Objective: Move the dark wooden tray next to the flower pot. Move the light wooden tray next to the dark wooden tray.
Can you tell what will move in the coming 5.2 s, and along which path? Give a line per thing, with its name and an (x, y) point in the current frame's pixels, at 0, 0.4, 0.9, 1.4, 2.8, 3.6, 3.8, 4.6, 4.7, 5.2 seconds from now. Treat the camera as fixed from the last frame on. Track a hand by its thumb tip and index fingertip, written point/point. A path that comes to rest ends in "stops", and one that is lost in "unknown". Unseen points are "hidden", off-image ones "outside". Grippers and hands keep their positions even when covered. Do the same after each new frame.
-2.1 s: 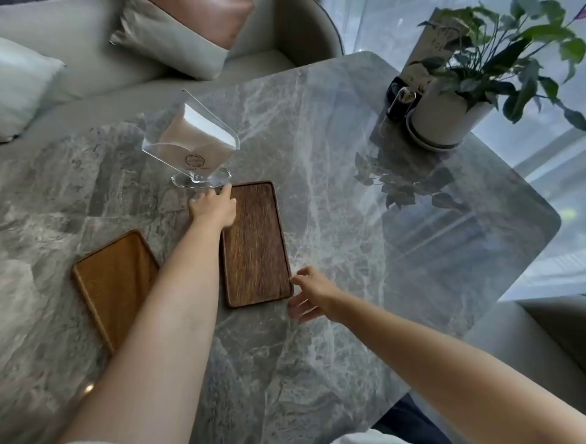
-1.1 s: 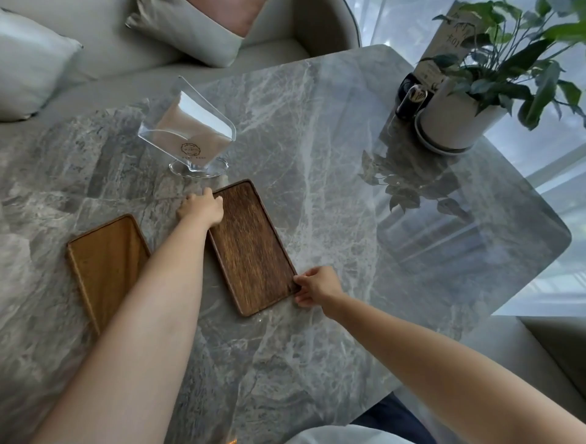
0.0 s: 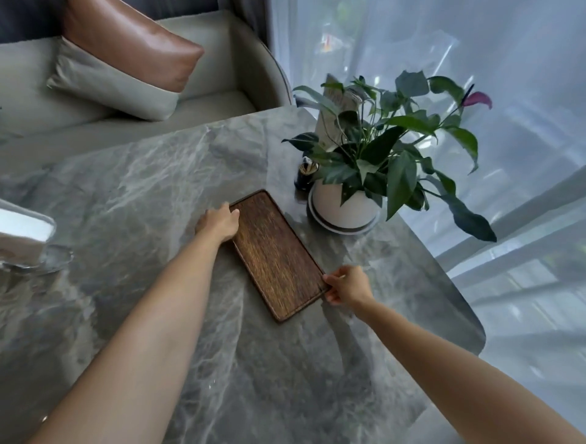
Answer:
dark wooden tray: (276, 255) (293, 241) (298, 236) (293, 232) stops
light wooden tray: outside outside outside outside outside outside outside outside outside (108, 329)
left hand: (234, 208)/(223, 206) (254, 198)/(243, 197) (260, 197)/(247, 194) (244, 207)/(236, 181) outside outside outside outside outside (31, 264)/(30, 266)
right hand: (325, 277)/(329, 285) (338, 262)/(342, 269) (342, 257)/(345, 263) (334, 239)/(352, 223) outside outside outside outside (31, 427)/outside (180, 348)/(183, 360)

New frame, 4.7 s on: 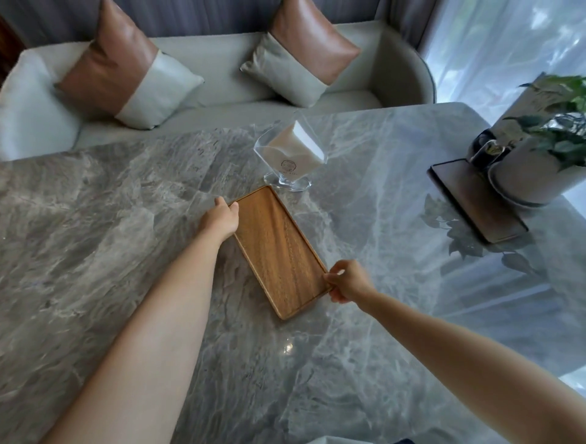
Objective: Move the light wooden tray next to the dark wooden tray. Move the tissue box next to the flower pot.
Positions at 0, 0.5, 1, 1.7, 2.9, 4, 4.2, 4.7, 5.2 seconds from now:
light wooden tray: (279, 251) (381, 224) (434, 212) (438, 208) stops
clear acrylic tissue holder: (291, 155) (291, 155) (291, 155) (291, 155) (291, 155) (292, 163) (302, 172) (366, 218) (504, 240)
left hand: (231, 202)/(219, 205) (331, 173)/(315, 178) (388, 169)/(368, 170) (399, 170)/(380, 169) (323, 125)/(312, 103) (269, 149)/(253, 147) (280, 161)/(263, 157) (344, 208)/(322, 197) (485, 222)/(456, 204)
right hand: (326, 275)/(330, 280) (425, 249)/(432, 256) (477, 236)/(483, 241) (481, 230)/(483, 237) (370, 145)/(381, 108) (309, 165)/(316, 135) (320, 178)/(327, 146) (389, 229)/(398, 193) (535, 260)/(552, 223)

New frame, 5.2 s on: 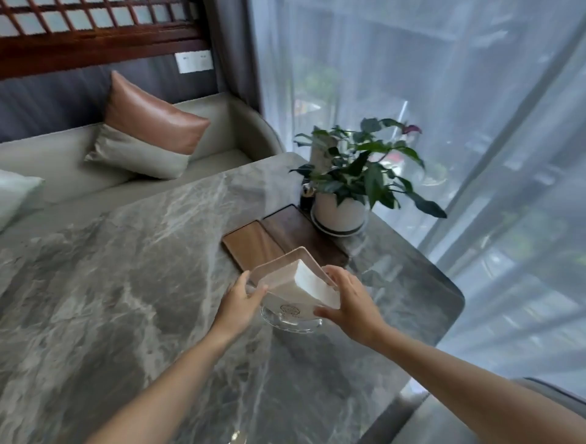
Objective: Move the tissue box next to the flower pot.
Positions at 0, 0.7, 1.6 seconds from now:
clear acrylic tissue holder: (295, 289) (423, 262) (436, 256)
left hand: (265, 282)/(248, 267) (407, 246)/(388, 233) (423, 238)/(409, 230)
right hand: (310, 307)/(318, 265) (445, 277)/(458, 250) (455, 277)/(472, 251)

